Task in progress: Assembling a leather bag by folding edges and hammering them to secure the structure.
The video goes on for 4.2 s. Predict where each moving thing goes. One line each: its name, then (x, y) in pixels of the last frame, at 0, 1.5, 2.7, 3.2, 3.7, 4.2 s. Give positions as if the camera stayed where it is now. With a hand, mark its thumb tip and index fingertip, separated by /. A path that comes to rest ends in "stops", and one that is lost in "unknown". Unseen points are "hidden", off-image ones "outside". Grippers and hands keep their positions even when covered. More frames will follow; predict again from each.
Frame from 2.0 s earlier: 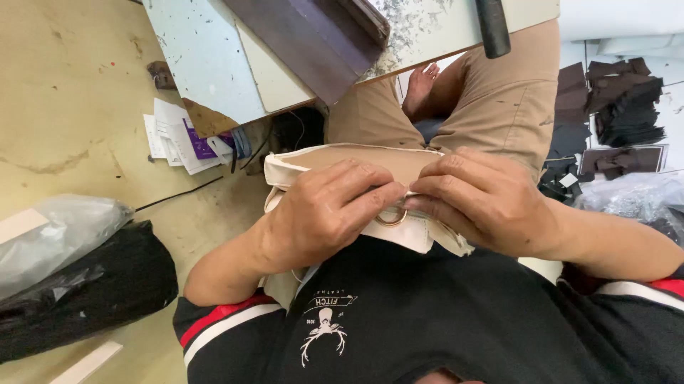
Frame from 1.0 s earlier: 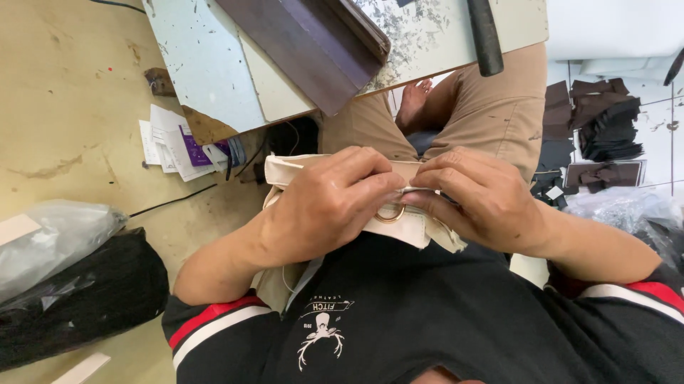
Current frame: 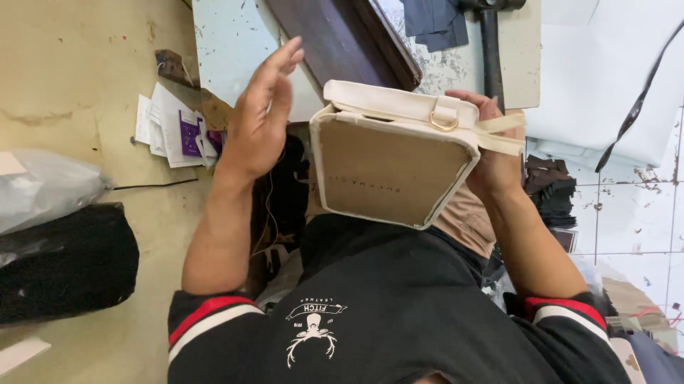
left hand: (284, 79)/(298, 42) (306, 85)/(294, 62) (307, 97)/(301, 84) (314, 97)/(308, 83) (307, 62)/(298, 50) (322, 105)/(310, 69)
right hand: (497, 94)/(454, 90) (485, 49)/(450, 58) (483, 68)/(454, 56) (484, 69)/(453, 68) (476, 48)/(441, 41) (477, 30)/(451, 22)

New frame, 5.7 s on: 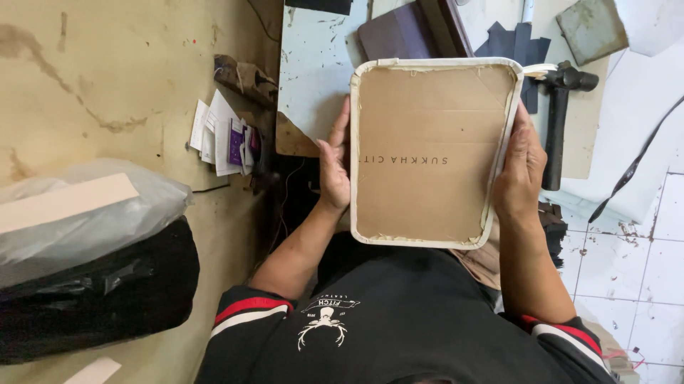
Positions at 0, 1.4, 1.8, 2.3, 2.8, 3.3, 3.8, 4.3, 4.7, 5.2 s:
left hand: (320, 145)/(350, 100) (345, 143)/(345, 134) (353, 145)/(348, 142) (341, 131)/(347, 144) (321, 90)/(342, 85) (322, 107)/(341, 83) (336, 131)/(346, 80) (331, 109)/(340, 66) (343, 107)/(333, 63) (315, 94)/(326, 79)
right hand: (520, 130)/(510, 90) (492, 156)/(486, 150) (484, 151)/(479, 165) (506, 139)/(489, 158) (516, 120)/(508, 109) (503, 89)/(513, 63) (498, 97)/(505, 71) (488, 124)/(490, 119) (474, 130)/(493, 101) (474, 138)/(470, 113)

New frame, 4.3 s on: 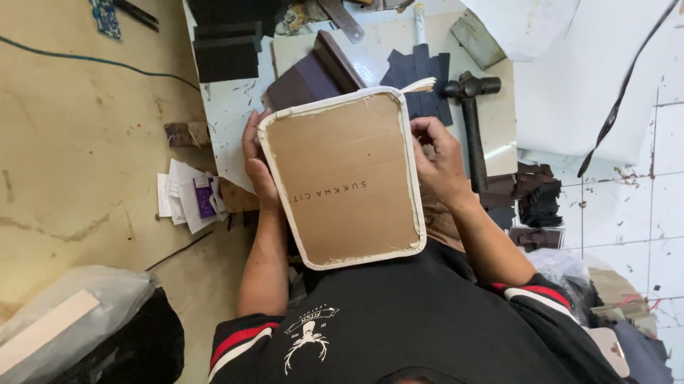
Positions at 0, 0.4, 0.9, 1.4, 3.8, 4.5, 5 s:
left hand: (251, 163)/(255, 114) (265, 155)/(248, 114) (245, 141)/(255, 122) (251, 144)/(255, 129) (276, 112)/(277, 97) (273, 114)/(277, 96) (273, 118)/(275, 100)
right hand: (406, 134)/(407, 128) (394, 143)/(407, 110) (396, 150)/(388, 126) (415, 130)/(410, 114) unknown

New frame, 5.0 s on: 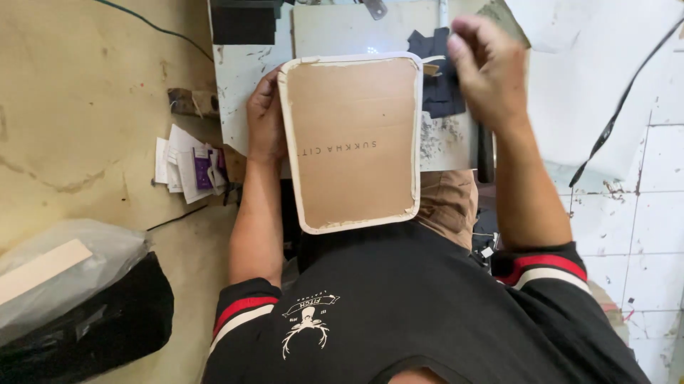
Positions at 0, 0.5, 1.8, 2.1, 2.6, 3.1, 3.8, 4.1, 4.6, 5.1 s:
left hand: (286, 85)/(288, 67) (277, 93)/(270, 68) (300, 130)/(297, 112) (304, 138)/(284, 115) (268, 125)/(241, 91) (279, 176)/(255, 137) (332, 155)/(313, 134) (327, 146)/(314, 131) (319, 159)/(279, 132) (312, 172)/(229, 96)
right hand: (454, 39)/(448, 25) (421, 119)/(412, 104) (456, 128)/(458, 108) (457, 114)/(458, 94) (446, 108)/(447, 92) (474, 102)/(480, 72) (471, 94)/(482, 61) (475, 94)/(480, 72) (472, 104)/(474, 80) (455, 111)/(455, 77)

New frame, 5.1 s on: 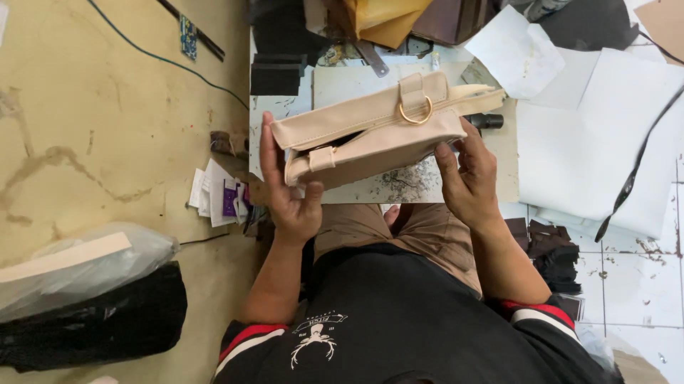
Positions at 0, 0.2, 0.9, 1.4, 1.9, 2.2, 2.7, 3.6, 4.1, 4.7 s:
left hand: (319, 185)/(263, 126) (317, 182)/(267, 127) (316, 186)/(275, 131) (310, 184)/(272, 133) (300, 184)/(293, 155) (301, 179)/(298, 172) (310, 180)/(301, 161) (344, 185)/(305, 138) (342, 190)/(302, 139) (345, 189)/(297, 137)
right hand: (441, 147)/(440, 121) (436, 151)/(436, 126) (430, 164)/(439, 134) (427, 160)/(431, 134) (424, 152)/(425, 148) (442, 151)/(442, 156) (434, 157)/(435, 157) (426, 166)/(431, 159) (430, 174)/(433, 165) (430, 176)/(436, 171)

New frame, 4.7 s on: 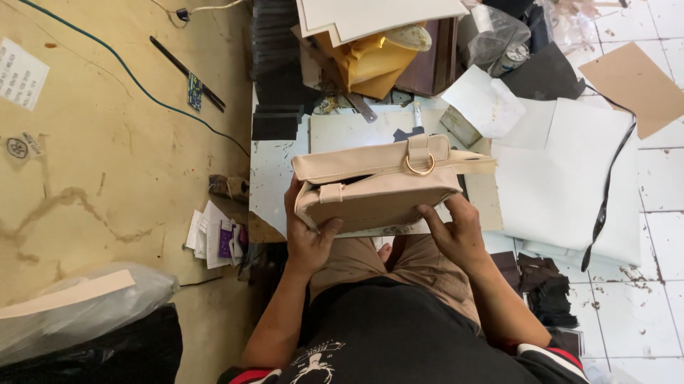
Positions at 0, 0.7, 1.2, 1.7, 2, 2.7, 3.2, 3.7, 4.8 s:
left hand: (341, 220)/(295, 175) (360, 227)/(302, 171) (364, 226)/(310, 174) (387, 229)/(333, 169) (439, 228)/(410, 165) (480, 260)/(480, 201) (496, 240)/(499, 196) (505, 247)/(500, 204) (507, 230)/(501, 191)
right hand: (420, 205)/(425, 200) (415, 219)/(434, 175) (418, 226)/(448, 161) (453, 221)/(507, 184) (512, 223)/(550, 205) (654, 282)/outside (553, 213)/(559, 225) (497, 187)/(498, 193) (466, 208)/(463, 213)

